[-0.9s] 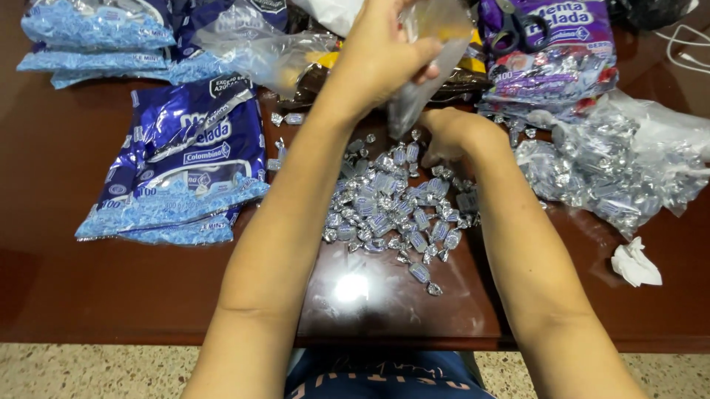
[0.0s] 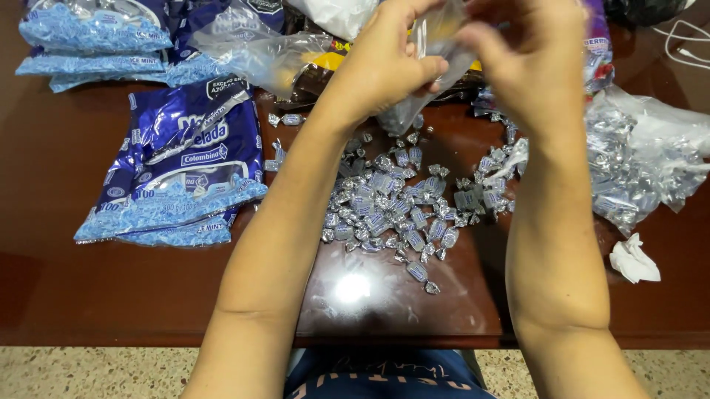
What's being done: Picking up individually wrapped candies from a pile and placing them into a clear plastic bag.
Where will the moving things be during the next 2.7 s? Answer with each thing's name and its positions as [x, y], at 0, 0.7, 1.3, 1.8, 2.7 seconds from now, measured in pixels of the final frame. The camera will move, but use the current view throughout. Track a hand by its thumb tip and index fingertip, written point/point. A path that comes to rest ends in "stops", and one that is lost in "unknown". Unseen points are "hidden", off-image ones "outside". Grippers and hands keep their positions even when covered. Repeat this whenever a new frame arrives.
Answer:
clear bag filled with silver candies: [623, 188] [623, 188] [678, 205] [664, 205] [664, 205]
silver wrapped candy: hidden hidden [503, 141] [472, 137] [459, 9]
left hand: [443, 65]/[459, 3] [435, 54]/outside [434, 50]/outside [433, 47]/outside [431, 54]/outside
right hand: [455, 37]/[459, 6] [458, 180]/[458, 159] [534, 156]/[533, 140] [473, 141]/[464, 139] [479, 9]/[474, 0]

